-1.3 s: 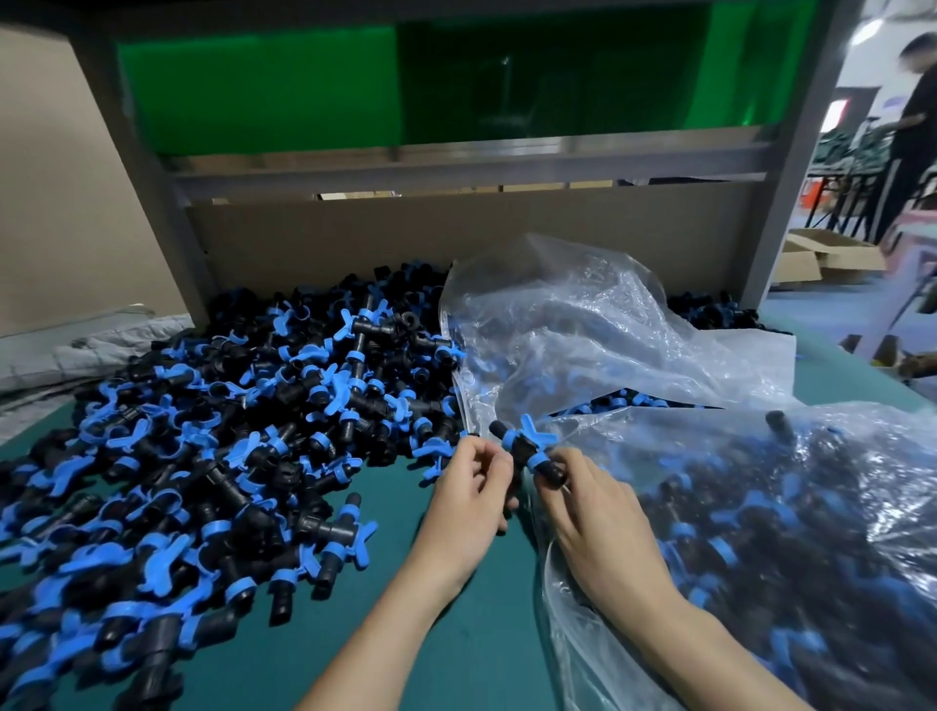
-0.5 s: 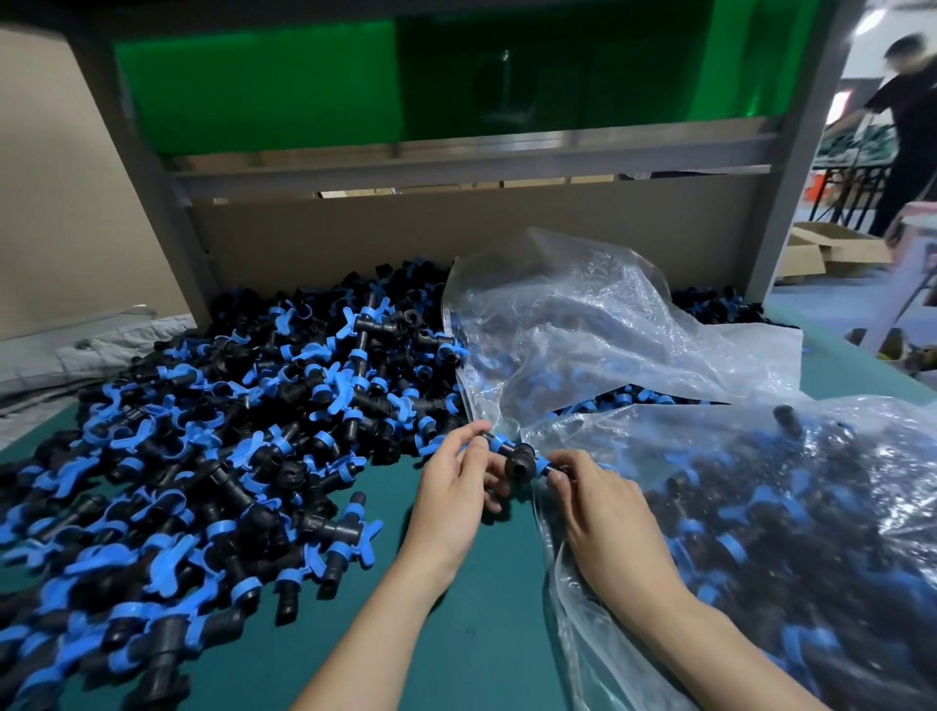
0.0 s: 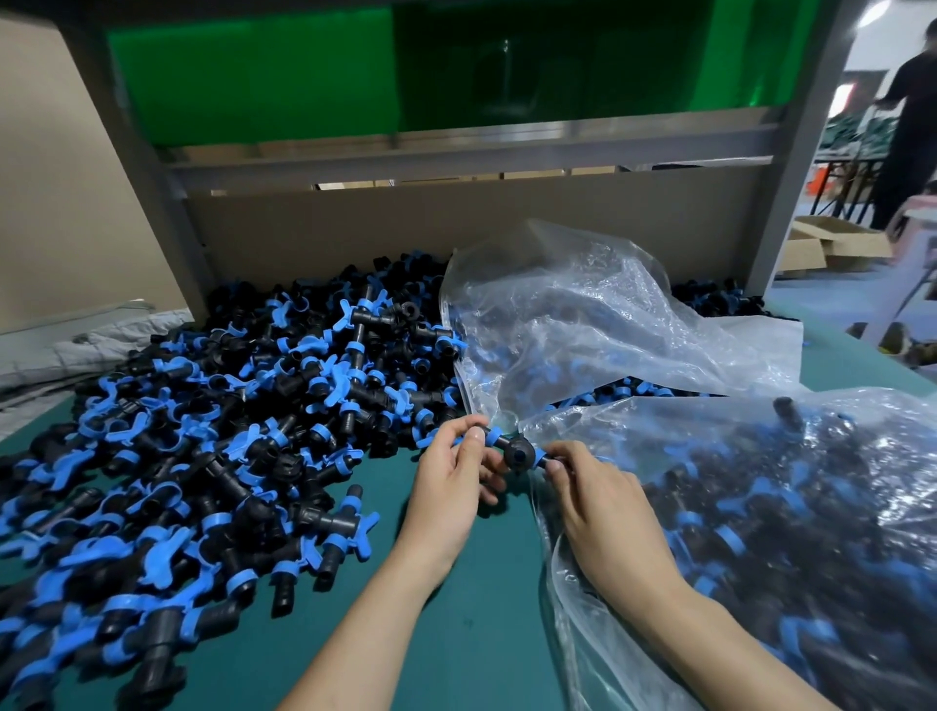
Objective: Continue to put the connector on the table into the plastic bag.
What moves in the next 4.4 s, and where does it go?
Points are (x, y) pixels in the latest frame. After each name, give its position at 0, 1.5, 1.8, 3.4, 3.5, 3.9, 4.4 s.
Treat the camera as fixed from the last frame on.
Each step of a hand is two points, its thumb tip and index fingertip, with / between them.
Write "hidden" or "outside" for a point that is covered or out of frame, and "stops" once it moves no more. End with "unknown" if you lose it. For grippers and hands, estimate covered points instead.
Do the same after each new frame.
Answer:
black and blue valve connector: (517, 452) (553, 424) (551, 428) hidden hidden hidden hidden
black and blue valve connector: (438, 450) (438, 450) (438, 450) (438, 450) (438, 450) (452, 461) (494, 457)
clear plastic bag filled with connectors: (764, 548) (801, 535) (827, 536) (841, 551) (822, 551) (777, 547) (773, 548)
left hand: (477, 431)/(491, 422) (519, 401)/(526, 421) (517, 407)/(524, 421) unknown
right hand: (551, 460)/(543, 453) (608, 412)/(556, 360) (596, 381)/(573, 334) (591, 379)/(560, 355) (574, 403)/(545, 381) (547, 478)/(536, 461) (548, 482)/(541, 464)

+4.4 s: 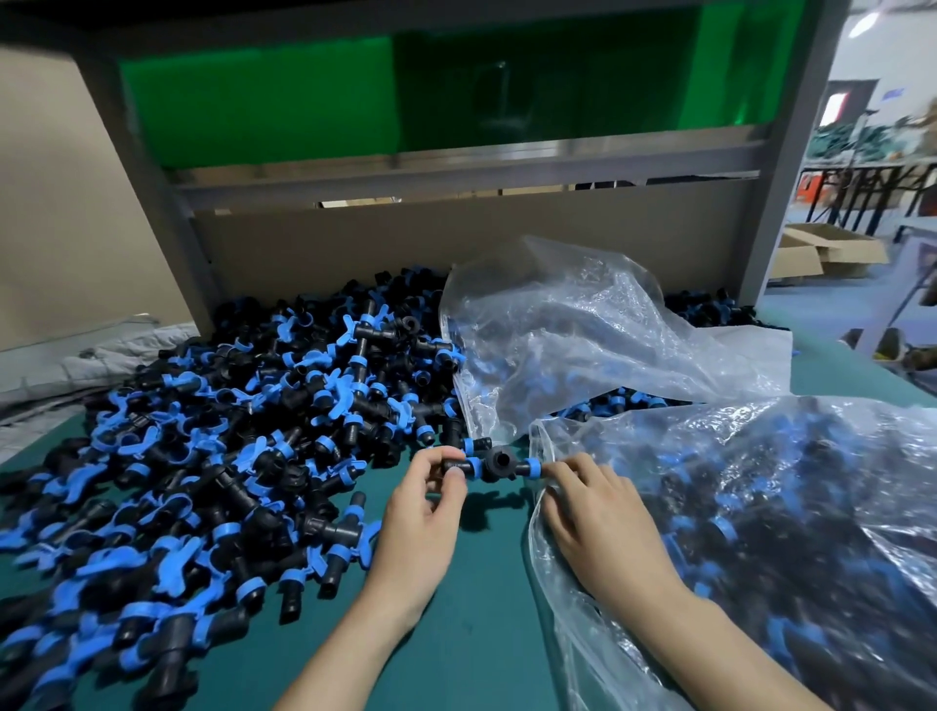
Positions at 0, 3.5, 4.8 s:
clear plastic bag filled with connectors: (761, 551) (840, 562) (768, 555)
left hand: (460, 468)/(471, 459) (536, 504)/(549, 504) (481, 443)/(461, 456)
right hand: (545, 490)/(539, 472) (576, 397)/(548, 386) (546, 491)/(537, 485)

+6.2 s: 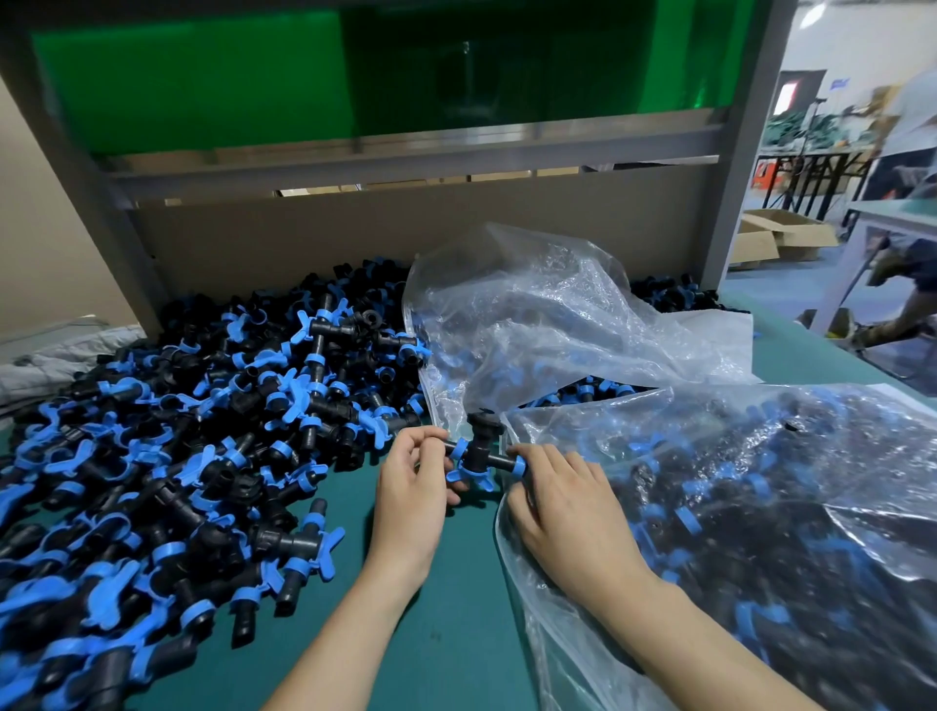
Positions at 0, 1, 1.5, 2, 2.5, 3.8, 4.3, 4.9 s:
black and blue valve connector: (482, 454) (492, 444) (492, 451) (492, 450) (486, 441) (536, 431) hidden hidden
clear plastic bag filled with connectors: (735, 540) (735, 540) (735, 540) (735, 540) (735, 540) (772, 540) (796, 522) (752, 544)
left hand: (432, 443)/(449, 438) (476, 441)/(472, 424) (466, 451)/(475, 424) (465, 448)/(474, 423) (439, 430)/(455, 422) (534, 423)/(547, 438) unknown
right hand: (514, 477)/(509, 454) (519, 476)/(516, 455) (524, 477)/(518, 461) (518, 472)/(516, 459) (514, 466)/(512, 458) (583, 379)/(555, 380) (565, 371)/(548, 381) (527, 467)/(518, 466)

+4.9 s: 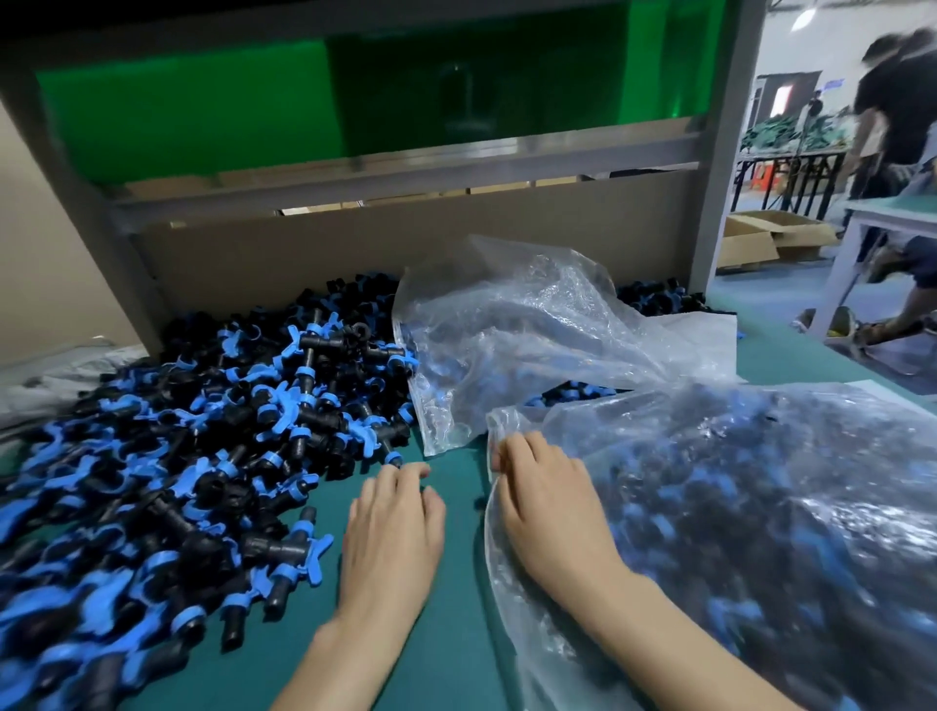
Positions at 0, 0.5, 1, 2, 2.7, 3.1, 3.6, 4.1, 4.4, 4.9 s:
black and blue valve connector: (373, 438) (374, 436) (447, 460) (440, 463) (455, 458) (455, 459) (454, 465) (471, 465) hidden hidden
clear plastic bag filled with connectors: (725, 540) (711, 532) (711, 532) (711, 532) (711, 532) (711, 532) (711, 532) (711, 528) (728, 525) (757, 530)
left hand: (427, 487)/(425, 465) (397, 464)/(388, 454) (393, 444)/(413, 434) (393, 442)/(412, 436) (413, 444)/(428, 438) (414, 445)/(430, 439) (413, 435)/(422, 456) (440, 427)/(442, 456) (572, 454)/(587, 446) (602, 542)/(626, 560)
right hand: (507, 470)/(499, 469) (506, 482)/(500, 482) (498, 477)/(502, 484) (491, 483)/(494, 483) (498, 472)/(497, 471) (498, 472)/(497, 471) (505, 467)/(499, 478) (528, 403)/(495, 388) (528, 374)/(494, 354) (542, 362)/(502, 343)

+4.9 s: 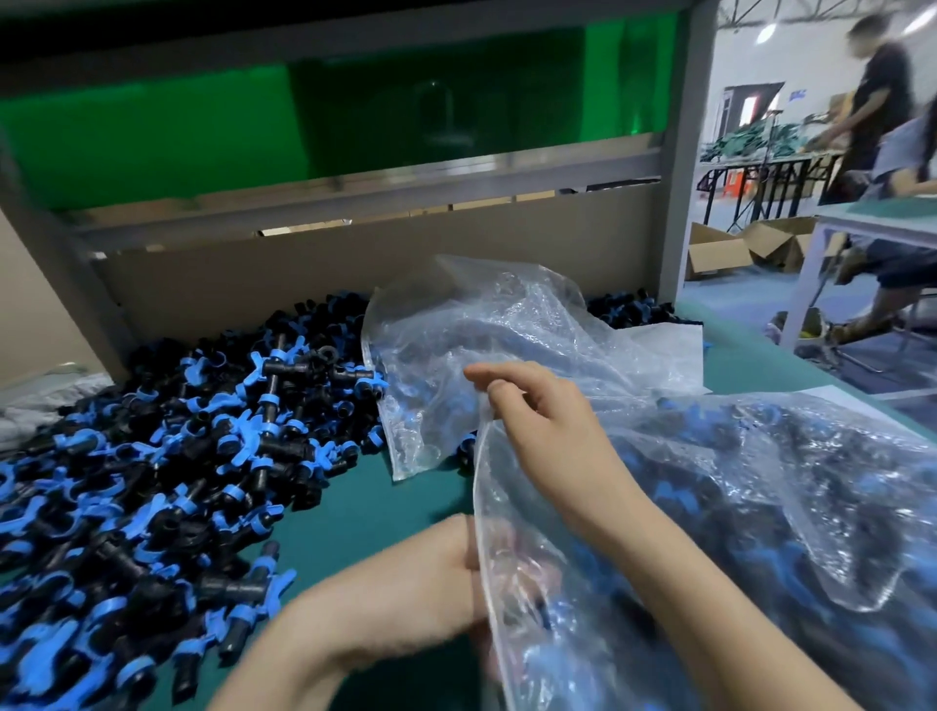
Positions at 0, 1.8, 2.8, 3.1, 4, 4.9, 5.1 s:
black and blue valve connector: hidden hidden (453, 431) (438, 456) (422, 477) (426, 475) (426, 468)
clear plastic bag filled with connectors: (710, 551) (702, 551) (680, 543) (675, 541) (657, 540) stops
left hand: (556, 571)/(579, 590) (456, 512)/(471, 521) (454, 476)/(456, 414) (443, 459)/(446, 455) (408, 477)/(412, 468) (393, 464)/(415, 473) (393, 463)/(413, 481)
right hand: (497, 385)/(457, 368) (507, 399)/(474, 385) (517, 486)/(497, 462) (509, 485)/(493, 462) (474, 475)/(459, 484) (469, 480)/(469, 483) (470, 481)/(468, 488)

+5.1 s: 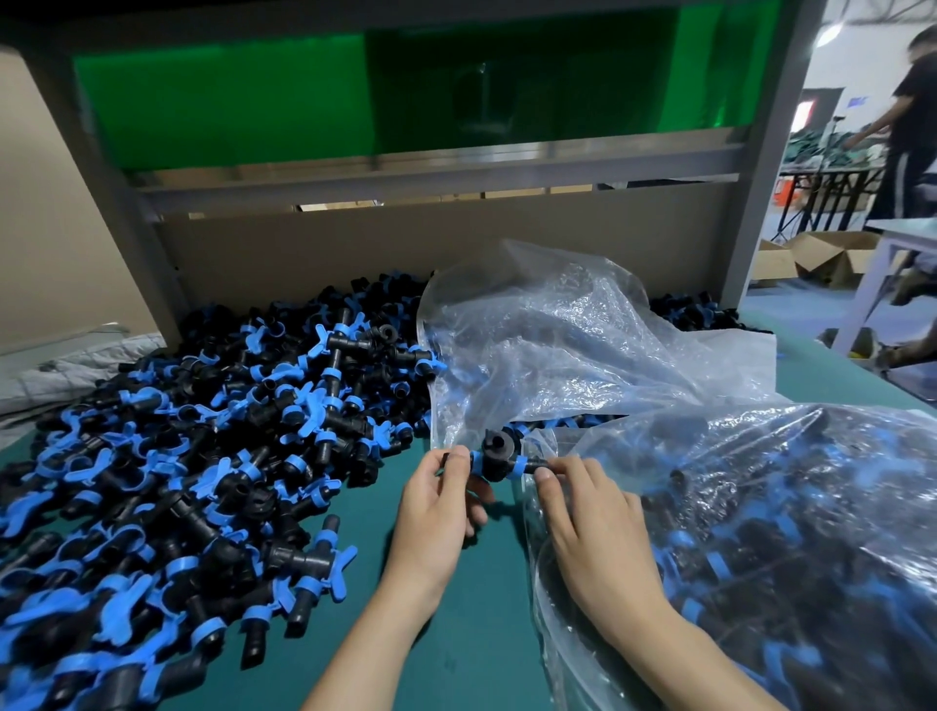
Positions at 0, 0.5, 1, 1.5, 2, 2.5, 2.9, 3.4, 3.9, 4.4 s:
black and blue valve connector: hidden hidden hidden hidden hidden hidden hidden (372, 444) (405, 442) (504, 466)
clear plastic bag filled with connectors: (756, 557) (756, 557) (769, 555) (782, 555) (794, 543) (774, 550) (743, 555) stops
left hand: (462, 449)/(479, 470) (469, 441)/(476, 481) (470, 458)/(483, 450) (574, 474)/(586, 471) unknown
right hand: (546, 476)/(537, 483) (551, 469)/(541, 493) (574, 460)/(550, 438) (570, 413)/(536, 387) (589, 393)/(546, 363) (550, 447)/(525, 417) (557, 490)/(539, 459) (556, 488)/(540, 459) (557, 489)/(540, 460) (553, 488)/(543, 472)

